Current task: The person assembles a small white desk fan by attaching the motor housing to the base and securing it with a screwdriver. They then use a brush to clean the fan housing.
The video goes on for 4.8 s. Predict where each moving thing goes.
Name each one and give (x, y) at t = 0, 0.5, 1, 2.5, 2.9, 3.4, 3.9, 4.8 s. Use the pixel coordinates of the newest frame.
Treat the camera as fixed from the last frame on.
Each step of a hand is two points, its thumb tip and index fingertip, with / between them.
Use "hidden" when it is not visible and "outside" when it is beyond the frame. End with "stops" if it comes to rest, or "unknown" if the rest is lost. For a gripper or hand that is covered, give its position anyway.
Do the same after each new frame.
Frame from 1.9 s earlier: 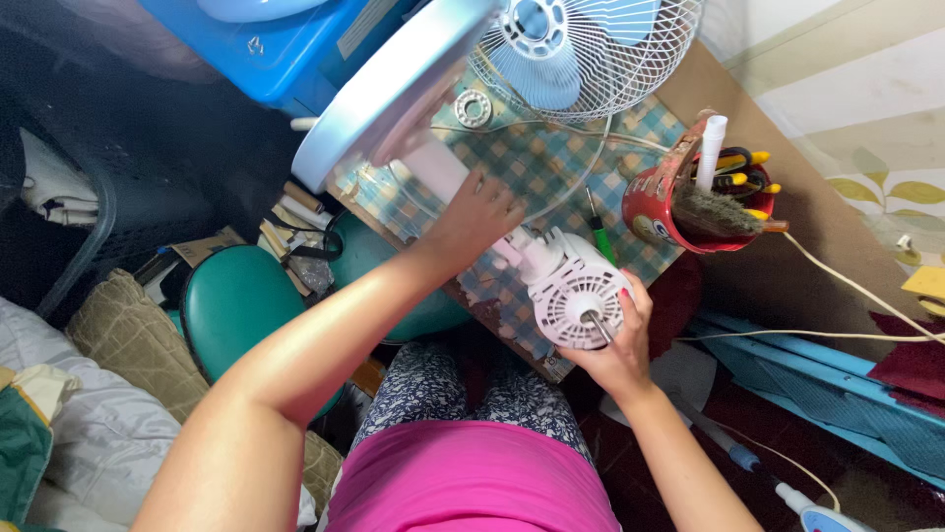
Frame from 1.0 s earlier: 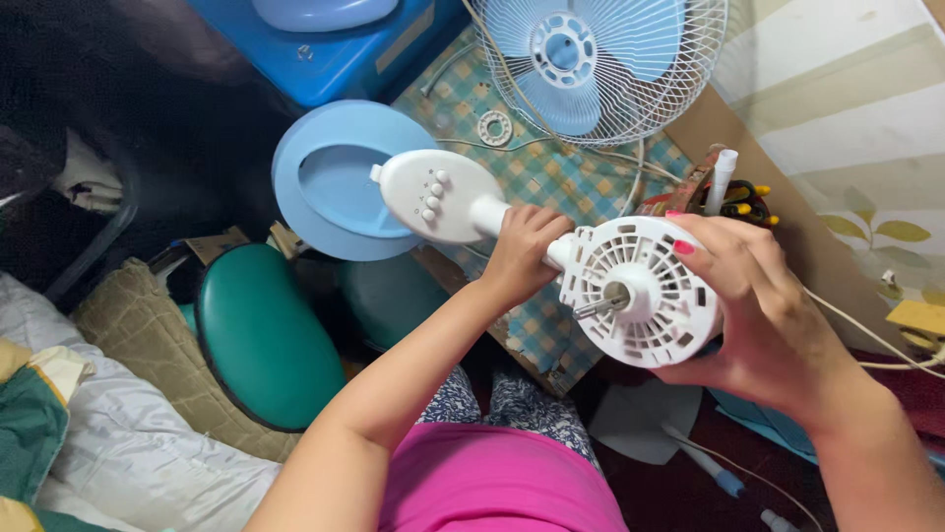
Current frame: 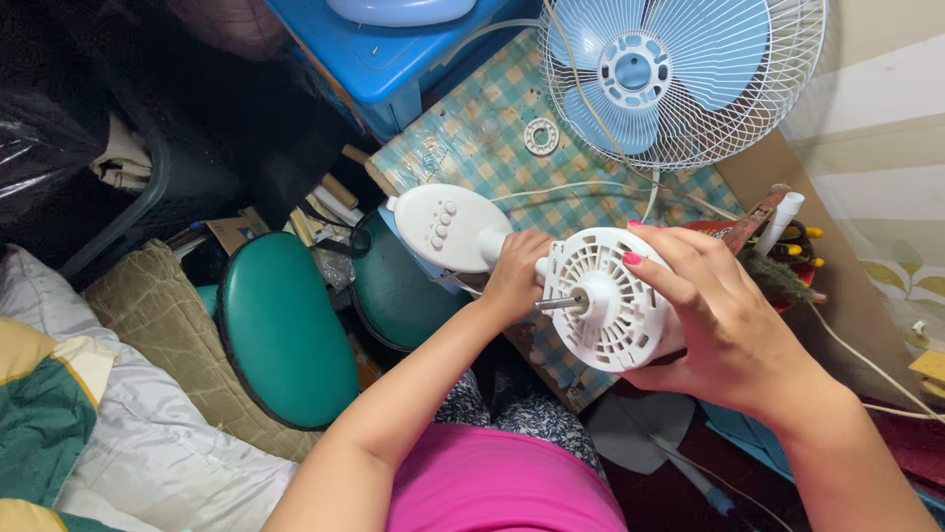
white fan motor housing with stand: (569, 276) (555, 266) (542, 258) (565, 248) (575, 261) (698, 301) (757, 300) (745, 254)
round light blue fan base: (421, 259) (424, 267) (413, 270) (407, 265) (379, 274) (399, 236) (478, 224) (464, 245)
left hand: (560, 282)/(562, 250) (546, 268)/(545, 240) (525, 274)/(519, 242) (430, 290)/(447, 288) (407, 302)/(413, 300) (438, 287)/(412, 292) (506, 276)/(467, 287) (519, 323)/(475, 297)
right hand: (627, 373)/(633, 261) (577, 341)/(602, 233) (515, 312)/(536, 273) (507, 286)/(518, 241) (512, 289)/(518, 243) (620, 316)/(648, 257) (678, 320)/(730, 264) (641, 282)/(698, 229)

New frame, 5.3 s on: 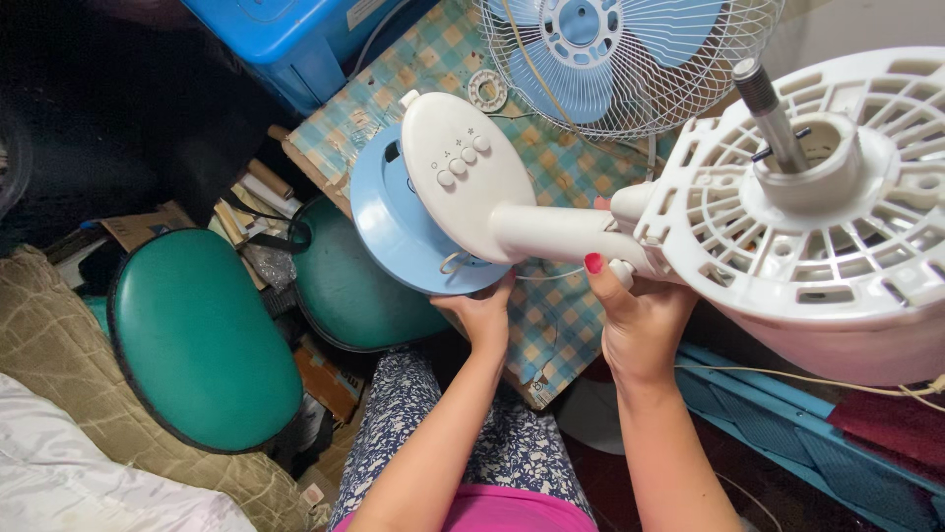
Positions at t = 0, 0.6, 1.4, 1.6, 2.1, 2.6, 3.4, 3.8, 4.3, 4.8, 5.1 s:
white fan motor housing with stand: (701, 222) (706, 229) (694, 222) (690, 221) (683, 216) (690, 217) (790, 300) (839, 410) (819, 426) (798, 402) (757, 367)
round light blue fan base: (406, 214) (397, 198) (387, 192) (385, 190) (387, 183) (400, 198) (434, 203) (505, 225) (547, 237) (531, 282) (515, 290)
left hand: (509, 270)/(443, 277) (487, 269)/(432, 273) (478, 275)/(421, 259) (479, 270)/(420, 255) (461, 267)/(416, 252) (451, 270)/(451, 265) (479, 306)/(476, 279) (532, 334)/(525, 314) (575, 356)/(570, 338) (547, 378)/(546, 365) (529, 375)/(531, 365)
right hand: (585, 259)/(646, 195) (585, 264)/(647, 198) (585, 254)/(646, 190) (579, 255)/(645, 190) (571, 254)/(628, 193) (577, 254)/(640, 187) (663, 291)/(746, 253) (702, 354)/(783, 344) (694, 377)/(775, 375) (680, 384)/(737, 361) (648, 350)/(703, 330)

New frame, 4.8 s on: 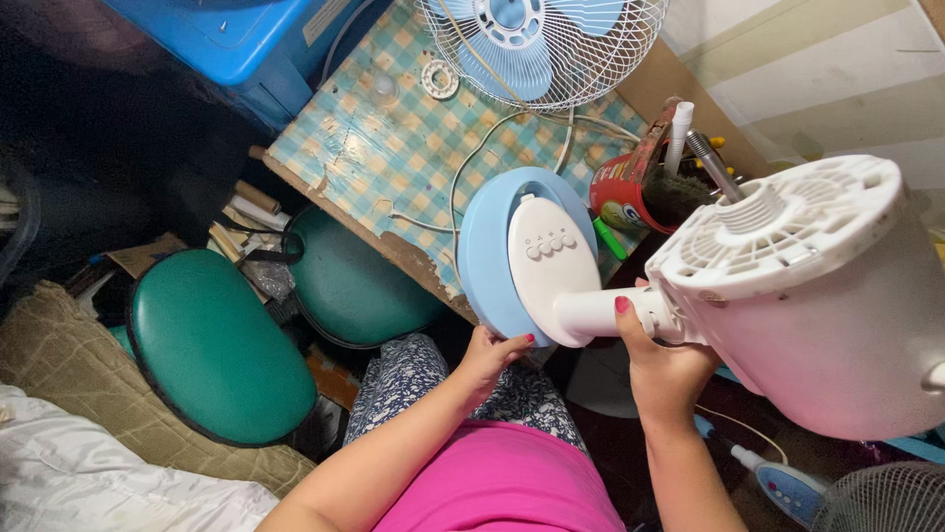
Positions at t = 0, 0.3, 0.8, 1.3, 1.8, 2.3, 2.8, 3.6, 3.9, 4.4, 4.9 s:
white fan motor housing with stand: (723, 296) (687, 274) (632, 272) (599, 268) (562, 242) (570, 244) (582, 265) (594, 254) (595, 256) (581, 252) (580, 244)
round light blue fan base: (502, 254) (490, 265) (482, 261) (476, 237) (469, 224) (469, 224) (469, 224) (470, 212) (465, 212) (456, 210) (450, 210)
left hand: (528, 339)/(528, 328) (512, 340)/(515, 331) (502, 330)/(494, 312) (499, 314)/(494, 324) (476, 300)/(447, 251) (560, 293)/(547, 231) (512, 314)/(493, 247) (555, 293)/(548, 225) (565, 297)/(558, 232) (568, 292)/(557, 236) (565, 286)/(556, 232)
right hand: (621, 302)/(669, 272) (591, 280)/(639, 253) (545, 284)/(578, 268) (522, 287)/(534, 270) (489, 270)/(505, 244) (511, 301)/(519, 265) (590, 364)/(691, 257) (608, 337)/(694, 263) (624, 336)/(705, 248) (583, 335)/(660, 184) (582, 315)/(653, 185)

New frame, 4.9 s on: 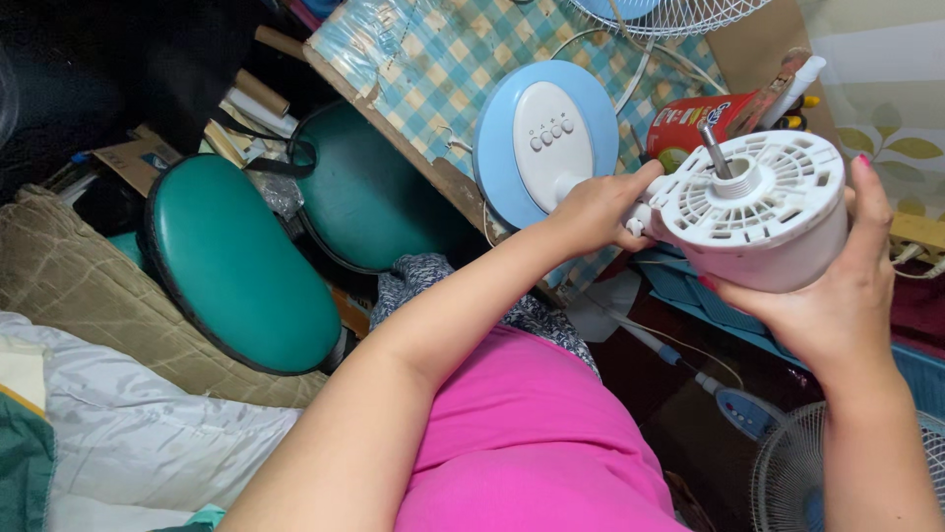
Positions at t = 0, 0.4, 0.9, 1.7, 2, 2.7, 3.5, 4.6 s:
white fan motor housing with stand: (701, 204) (713, 203) (719, 186) (716, 195) (699, 181) (673, 142) (618, 108) (754, 43)
round light blue fan base: (534, 145) (538, 149) (535, 158) (565, 160) (563, 158) (672, 285) (681, 249) outside
left hand: (648, 240)/(652, 184) (651, 242)/(653, 183) (653, 236)/(664, 157) (655, 235)/(661, 170) (637, 224)/(659, 139) (598, 183)/(599, 118) (612, 140)/(589, 67) (772, 96)/(726, 19)
right hand: (709, 280)/(865, 161) (723, 285)/(851, 159) (726, 263)/(859, 150) (712, 270)/(862, 144) (896, 254)/outside (654, 242)/(884, 180) (752, 122)/(760, 78) (676, 174)/(738, 112)

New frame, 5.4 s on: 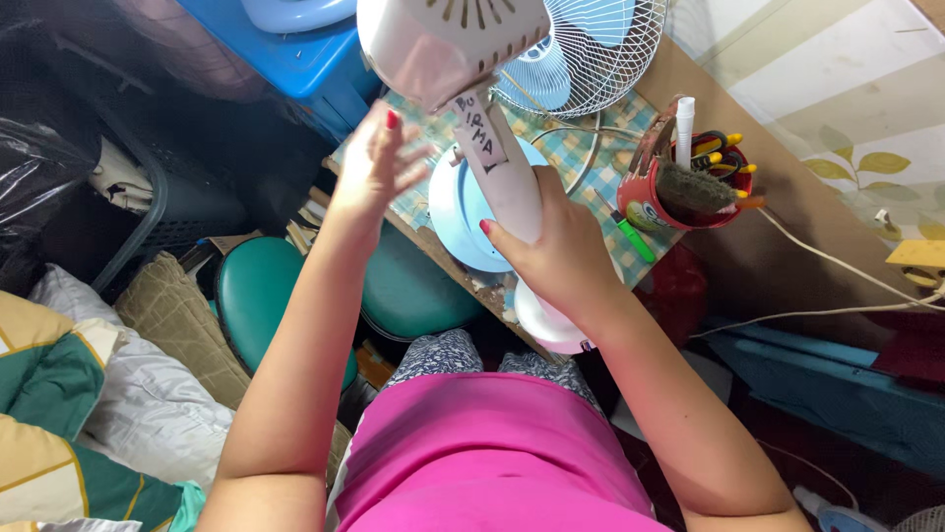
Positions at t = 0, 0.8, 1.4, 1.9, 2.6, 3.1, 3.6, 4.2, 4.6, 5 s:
white fan motor housing with stand: (472, 111) (468, 165) (458, 182) (453, 189) (479, 221) (480, 249) (481, 253) (483, 242) (452, 234) (455, 222)
left hand: (390, 115)/(388, 98) (339, 167)/(272, 137) (314, 224)/(253, 169) (306, 235)/(263, 175) (348, 312)/(256, 166) (392, 346)/(326, 180) (401, 354)/(326, 188) (401, 331)/(336, 163) (386, 277)/(364, 152) (384, 266)/(343, 126)
right hand: (487, 228)/(523, 181) (547, 221)/(554, 175) (548, 217)/(557, 179) (552, 221)/(551, 180) (519, 232)/(539, 212) (532, 220)/(544, 205) (524, 223)/(543, 210) (520, 240)/(537, 220) (503, 269)/(511, 234) (496, 269)/(507, 230)

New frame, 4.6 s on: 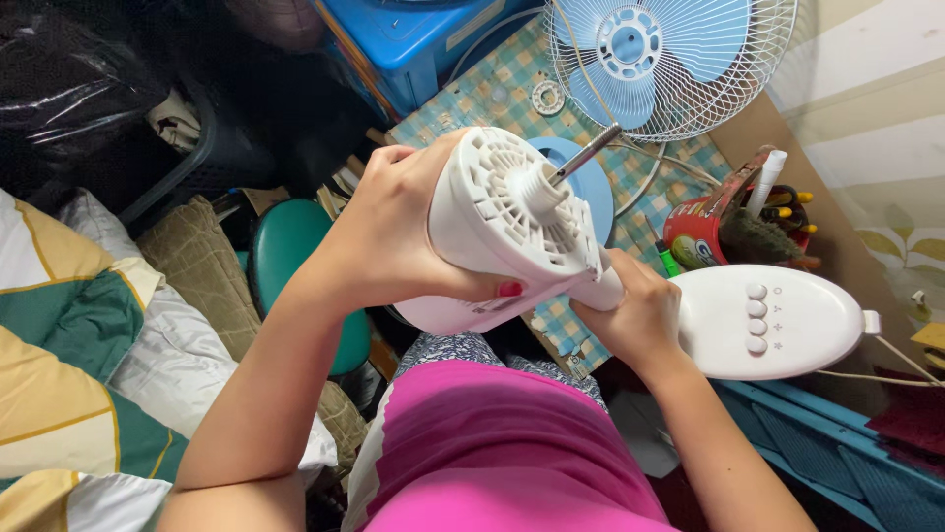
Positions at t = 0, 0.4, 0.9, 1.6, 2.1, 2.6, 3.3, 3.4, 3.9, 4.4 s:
white fan motor housing with stand: (546, 251) (552, 240) (540, 231) (580, 259) (566, 221) (598, 208) (611, 226) (608, 227) (610, 217) (584, 231)
left hand: (497, 293)/(500, 156) (494, 279)/(485, 124) (414, 288)/(388, 141) (515, 336)/(523, 234) (527, 290)/(527, 181) (607, 270)/(629, 142) (593, 300)/(582, 174) (590, 300)/(580, 190) (587, 287)/(576, 183) (575, 298)/(551, 179)
right hand: (571, 290)/(590, 257) (565, 288)/(587, 253) (557, 289)/(577, 257) (523, 245)/(534, 220) (530, 221)/(537, 195) (552, 229)/(554, 203) (668, 234)/(674, 157) (666, 234)/(669, 159) (672, 237)/(694, 152) (611, 296)/(603, 165)

